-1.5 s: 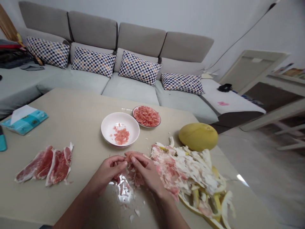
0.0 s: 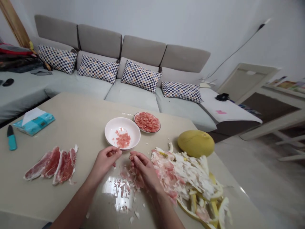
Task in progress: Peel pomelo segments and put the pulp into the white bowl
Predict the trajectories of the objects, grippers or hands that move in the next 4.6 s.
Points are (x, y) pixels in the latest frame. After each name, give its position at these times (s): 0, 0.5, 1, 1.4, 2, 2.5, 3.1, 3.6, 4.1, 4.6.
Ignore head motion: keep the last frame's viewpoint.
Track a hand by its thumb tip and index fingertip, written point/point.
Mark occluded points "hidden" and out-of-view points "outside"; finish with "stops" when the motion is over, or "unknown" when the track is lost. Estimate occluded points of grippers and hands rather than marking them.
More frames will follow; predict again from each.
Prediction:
pink pomelo pulp chunk: (114, 161) (114, 141) (125, 160) (127, 164) (127, 170) (128, 170) (119, 158) (122, 161) (117, 157) (119, 159)
left hand: (123, 150)/(121, 151) (121, 129)/(121, 132) (126, 158)/(124, 155) (129, 165)/(125, 161) (130, 166)/(129, 170) (129, 166)/(126, 163) (119, 155)/(120, 154) (122, 159)/(123, 155) (116, 153)/(117, 152) (123, 161)/(121, 153)
right hand: (134, 156)/(130, 153) (133, 138)/(130, 136) (131, 163)/(129, 160) (130, 168)/(129, 166) (131, 169)/(130, 169) (132, 166)/(130, 166) (131, 139)/(130, 134) (128, 161)/(127, 162) (129, 164)/(127, 168) (132, 160)/(133, 165)

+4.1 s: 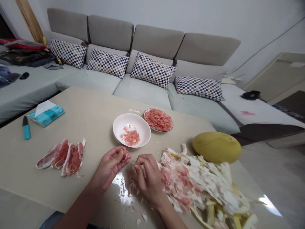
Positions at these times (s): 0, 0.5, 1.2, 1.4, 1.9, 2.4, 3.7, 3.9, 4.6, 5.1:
pink pomelo pulp chunk: (126, 156) (128, 157) (132, 163) (133, 162) (129, 161) (129, 158) (130, 159) (129, 161) (131, 167) (132, 169)
left hand: (125, 151)/(125, 150) (132, 160)/(129, 152) (136, 166)/(132, 161) (135, 165)/(131, 160) (133, 164)/(131, 157) (131, 160)/(129, 154) (132, 162)/(129, 156) (134, 165)/(132, 159) (135, 173)/(136, 169) (135, 176)/(136, 171)
right hand: (139, 165)/(136, 169) (142, 160)/(142, 166) (137, 161)/(134, 163) (138, 159)/(134, 162) (134, 161)/(134, 161) (141, 156)/(138, 155) (134, 156)/(131, 155) (135, 159)/(132, 160) (140, 167)/(138, 169) (143, 171)/(139, 173)

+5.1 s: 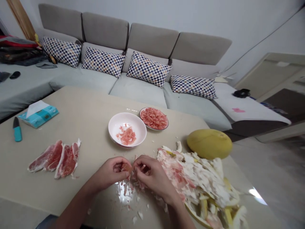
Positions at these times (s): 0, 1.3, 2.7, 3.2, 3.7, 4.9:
pink pomelo pulp chunk: (128, 168) (126, 161) (124, 158) (126, 164) (123, 161) (121, 164)
left hand: (130, 175)/(132, 170) (128, 164)/(126, 160) (125, 157)/(125, 155) (127, 162)/(130, 159) (127, 162)/(128, 166) (124, 163)/(127, 167)
right hand: (138, 169)/(134, 171) (129, 162)/(129, 163) (136, 154)/(136, 154) (136, 154)/(136, 153) (130, 158)/(130, 156) (129, 157)/(131, 159)

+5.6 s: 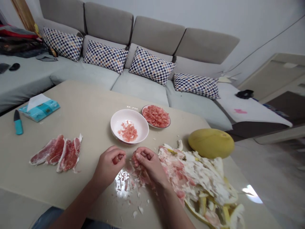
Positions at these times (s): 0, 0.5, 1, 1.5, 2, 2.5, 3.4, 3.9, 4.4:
pink pomelo pulp chunk: (118, 159) (124, 162) (120, 160) (129, 159) (129, 156) (135, 159) (132, 159) stops
left hand: (123, 156)/(126, 159) (128, 163)/(132, 164) (129, 160)/(129, 164) (130, 153)/(132, 163) (132, 157)/(131, 151) (133, 162)/(135, 159) (133, 160)/(133, 155) stops
right hand: (136, 154)/(136, 156) (141, 142)/(141, 142) (138, 131)/(135, 130) (136, 159)/(135, 162) (145, 156)/(144, 163) (138, 160)/(134, 162) (139, 163)/(136, 166) (136, 161)/(135, 162) (141, 163)/(139, 168)

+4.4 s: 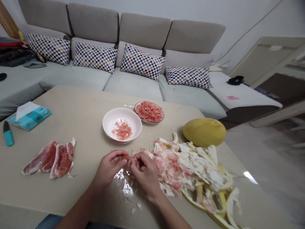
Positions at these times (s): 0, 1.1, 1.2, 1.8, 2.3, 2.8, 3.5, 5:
right hand: (134, 160)/(133, 165) (131, 157)/(132, 162) (131, 158)/(132, 162) (135, 158)/(132, 158) (135, 155)/(135, 160) (134, 160)/(130, 157) (139, 157)/(137, 161) (129, 161)/(127, 159)

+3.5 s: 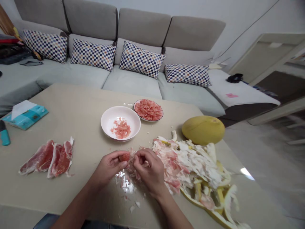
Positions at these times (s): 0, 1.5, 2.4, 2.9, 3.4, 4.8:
pink pomelo pulp chunk: (124, 157) (125, 157) (119, 153) (116, 152) (121, 153) (114, 150)
left hand: (128, 162)/(129, 153) (126, 159)/(125, 156) (119, 152)/(120, 150) (119, 152)/(119, 148) (122, 156)/(120, 153) (114, 149)/(116, 144)
right hand: (138, 156)/(136, 160) (128, 160)/(126, 158) (133, 151)/(129, 152) (124, 143)/(122, 139) (122, 151)/(122, 154) (125, 136)/(125, 135)

